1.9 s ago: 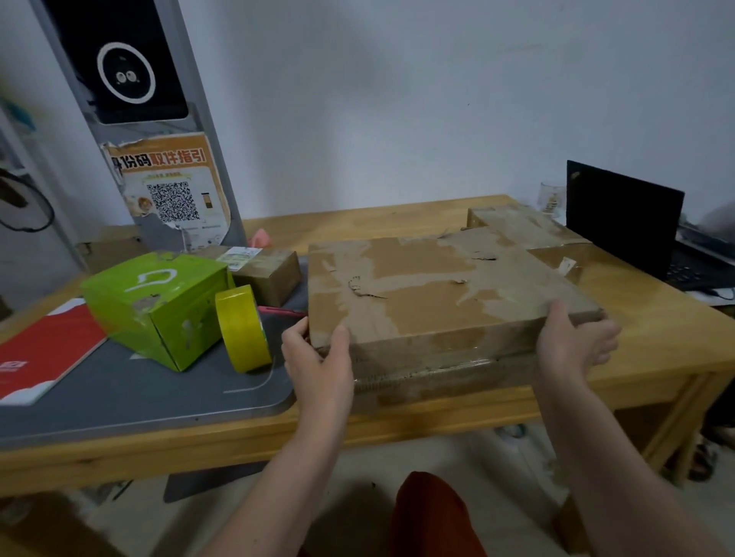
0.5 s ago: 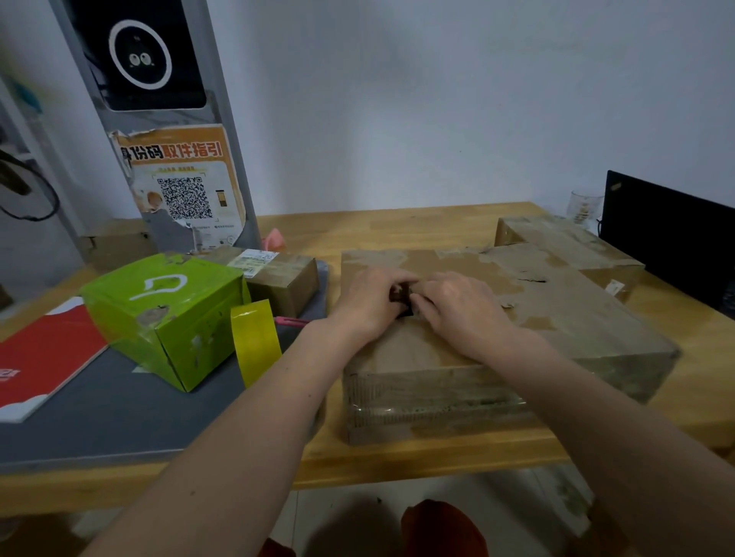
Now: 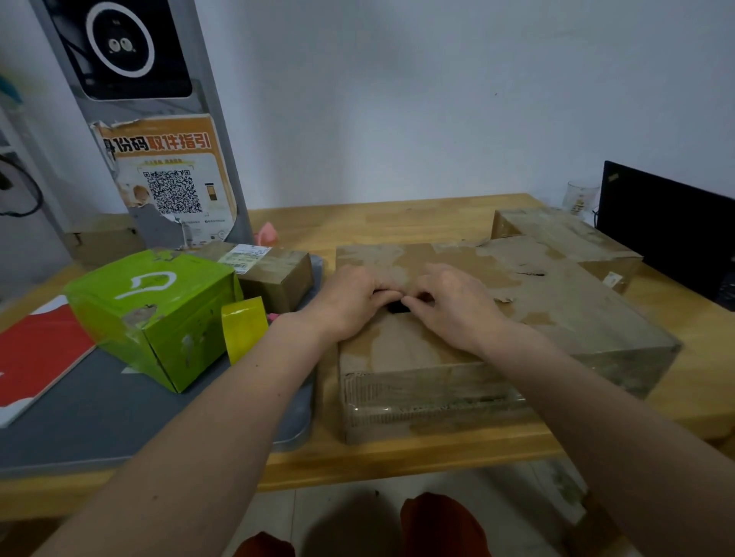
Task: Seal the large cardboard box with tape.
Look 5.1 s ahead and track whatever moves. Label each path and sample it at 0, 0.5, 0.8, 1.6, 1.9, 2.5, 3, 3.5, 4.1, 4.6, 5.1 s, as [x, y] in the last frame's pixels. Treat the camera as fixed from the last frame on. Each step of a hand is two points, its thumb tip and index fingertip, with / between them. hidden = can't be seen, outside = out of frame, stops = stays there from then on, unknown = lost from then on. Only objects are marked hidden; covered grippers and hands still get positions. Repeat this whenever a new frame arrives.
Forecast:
yellow packing tape roll: [246, 333] [246, 333] [246, 333] [246, 333] [255, 347] [237, 336] [315, 273] [406, 231] [486, 264] [466, 253] [461, 244]
left hand: [397, 293]/[410, 293] [384, 287]/[404, 287] [377, 280]/[384, 268] [215, 353]/[180, 295] [286, 399]/[229, 351] [274, 398]/[238, 339] [288, 344]/[290, 322] [375, 298]/[372, 290] [417, 312]/[417, 302] [398, 307]/[412, 313] [387, 289]/[383, 288]
right hand: [399, 293]/[405, 298] [399, 293]/[404, 301] [392, 298]/[402, 304] [290, 331]/[284, 289] [226, 338]/[246, 331] [203, 362]/[212, 334] [306, 251]/[289, 245] [426, 213]/[428, 189] [498, 236]/[486, 248] [449, 267]/[459, 245] [471, 248]/[477, 237]

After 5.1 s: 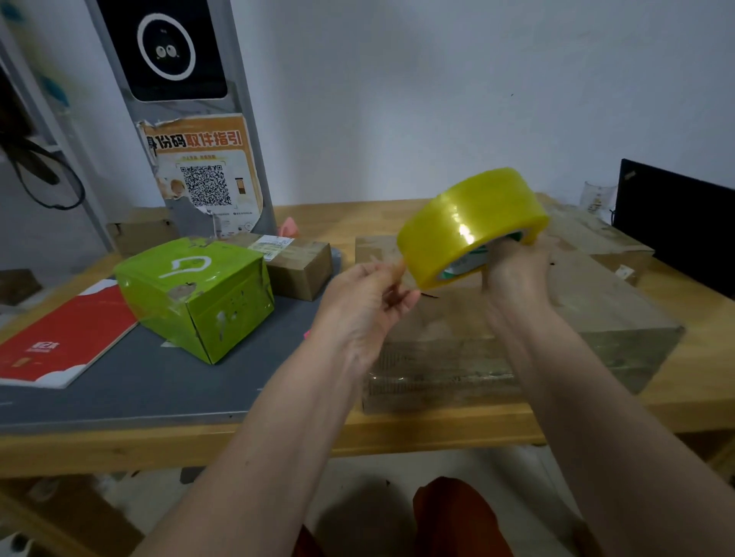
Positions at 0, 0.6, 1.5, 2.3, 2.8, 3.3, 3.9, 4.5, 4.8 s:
large brown cardboard box: [503, 314] [503, 314] [503, 314] [503, 314] [503, 314] [503, 314] [500, 313] [488, 337] [469, 323]
yellow packing tape roll: [473, 229] [487, 244] [471, 245] [476, 261] [452, 250] [434, 255] [429, 264] [473, 280] [512, 275]
left hand: [404, 267]/[401, 266] [381, 271]/[375, 272] [395, 266]/[386, 272] [397, 249]/[392, 248] [403, 254]/[409, 253] [407, 262]/[399, 240] [396, 253]/[364, 228] [360, 259]/[351, 254] [346, 278]/[335, 265]
right hand: [482, 233]/[487, 221] [510, 239]/[513, 220] [505, 226]/[512, 203] [478, 240]/[494, 238] [450, 219]/[474, 220] [419, 222]/[454, 221] [410, 255]/[449, 237] [477, 295]/[527, 262] [529, 279]/[553, 266]

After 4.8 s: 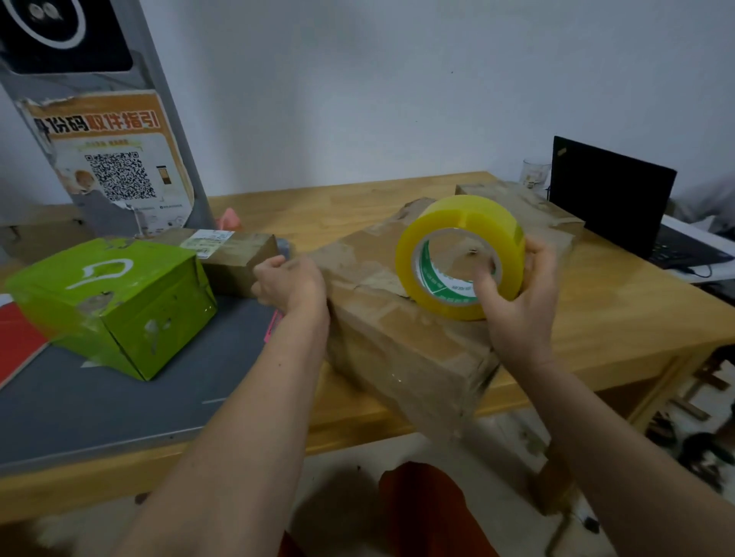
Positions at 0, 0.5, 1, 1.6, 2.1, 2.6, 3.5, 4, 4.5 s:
yellow packing tape roll: [461, 257] [470, 255] [465, 258] [462, 259] [493, 267] [488, 265] [527, 276] [518, 273] [565, 288]
left hand: [294, 271]/[280, 259] [387, 287]/[400, 267] [408, 300]/[414, 283] [454, 364]/[435, 283] [470, 379]/[440, 281] [473, 393]/[444, 288] [468, 393]/[409, 278] [502, 402]/[460, 296] [507, 385]/[486, 300]
right hand: [477, 260]/[499, 246] [486, 263]/[500, 253] [483, 266]/[495, 252] [478, 265]/[490, 226] [507, 262]/[519, 200] [498, 256]/[523, 217] [530, 291]/[560, 279] [510, 304]/[526, 285] [573, 327]/[589, 309]

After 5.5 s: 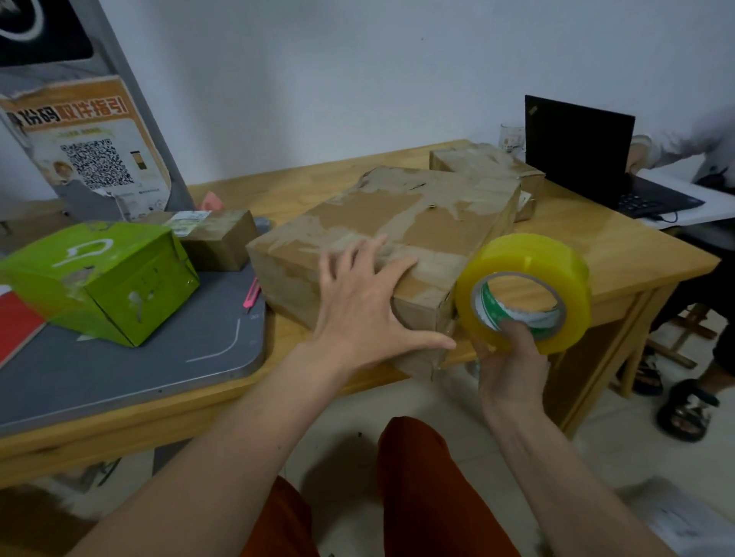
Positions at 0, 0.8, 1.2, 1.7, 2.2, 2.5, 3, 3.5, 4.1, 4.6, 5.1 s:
large brown cardboard box: [385, 258] [371, 225] [365, 204] [335, 200] [344, 204] [340, 198] [342, 201] [344, 201] [347, 201] [345, 201] [340, 207]
yellow packing tape roll: [523, 294] [471, 149] outside [279, 26] [315, 18] [369, 16] [356, 9] [438, 28] [448, 54] [453, 91] [426, 79]
left hand: [454, 342]/[415, 252] [402, 239]/[337, 182] [395, 98]/[321, 86] [313, 114]/[278, 76] [312, 109]/[281, 77] [298, 105]/[284, 79] [352, 98]/[320, 43] [347, 92]/[307, 34] [350, 94]/[315, 45] [347, 94]/[325, 51] [287, 99]/[306, 128]
right hand: [491, 315]/[505, 296] [448, 184]/[460, 180] [357, 1]/[369, 19] [297, 26]/[323, 66] [337, 23]/[347, 58] [374, 34]/[378, 49] [371, 3]/[366, 15] outside/[445, 25] [454, 33]/[459, 42] [456, 77]/[459, 86] [398, 113]/[381, 126]

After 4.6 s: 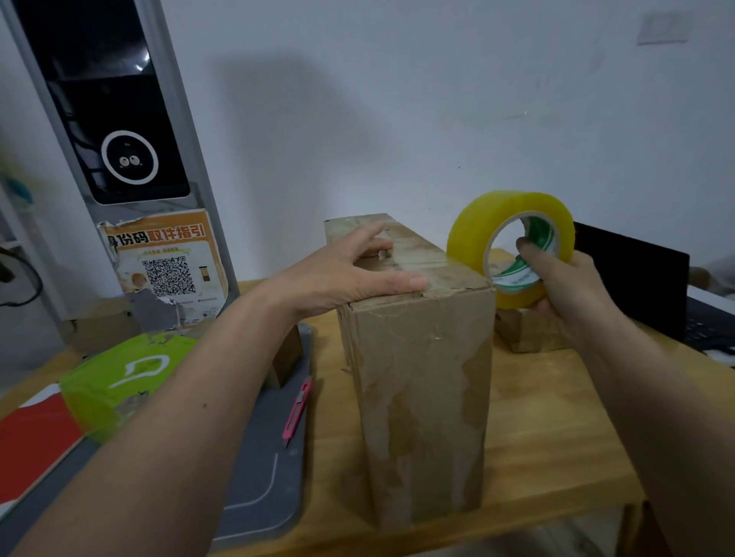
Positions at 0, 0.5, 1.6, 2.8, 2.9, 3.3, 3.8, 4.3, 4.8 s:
large brown cardboard box: [411, 363] [401, 360] [442, 411] [443, 415] [442, 416] [448, 411] stops
yellow packing tape roll: [511, 248] [487, 242] [318, 362] [426, 352] [426, 353] [480, 348] [522, 346] [524, 346] [553, 341]
left hand: [425, 277]/[395, 219] [363, 270]/[373, 284] [326, 432]/[336, 404] [423, 440]/[369, 342] [420, 438]/[362, 342] [418, 432]/[357, 343] [414, 436]/[357, 344] [448, 438]/[373, 346] [446, 441]/[374, 348]
right hand: [516, 239]/[515, 242] [461, 271]/[440, 276] [340, 365]/[353, 344] [431, 366]/[430, 348] [433, 363]/[430, 344] [481, 352]/[482, 327] [528, 346]/[521, 325] [526, 351]/[520, 333] [553, 349]/[552, 340]

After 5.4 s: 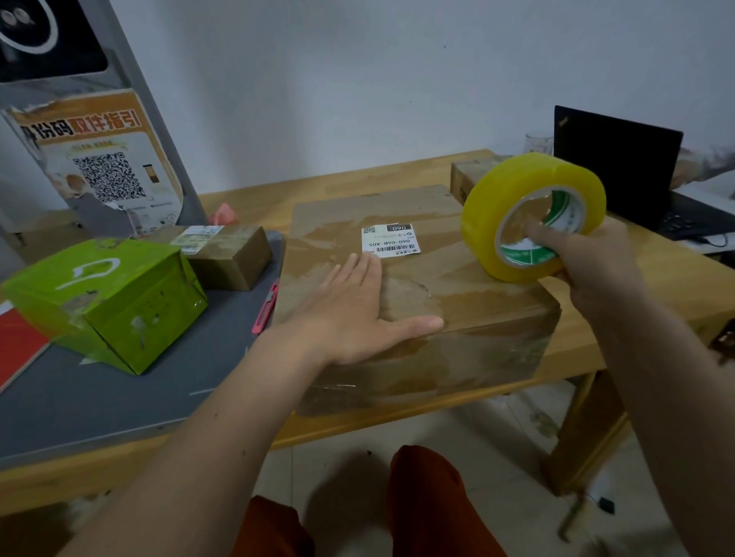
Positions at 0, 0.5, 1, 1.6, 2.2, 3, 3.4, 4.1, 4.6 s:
large brown cardboard box: [413, 289] [410, 288] [411, 288] [411, 289] [409, 288] [393, 292] [377, 264] [366, 233] [357, 234]
yellow packing tape roll: [533, 218] [509, 220] [516, 219] [527, 217] [589, 246] [564, 260] [529, 106] [310, 36] [447, 41]
left hand: [438, 323]/[377, 254] [528, 342]/[459, 253] [469, 335]/[378, 259] [511, 337]/[467, 246] [509, 345]/[480, 253] [343, 270]/[292, 257] [292, 242]/[276, 262] [336, 142]/[278, 42] [349, 124]/[299, 52]
right hand: [524, 226]/[533, 211] [511, 220]/[519, 207] [518, 216]/[525, 210] [528, 220]/[529, 217] [590, 247]/[589, 236] [544, 275]/[534, 268] [518, 136]/[493, 132] [312, 20]/[347, 55] [448, 48]/[459, 20]

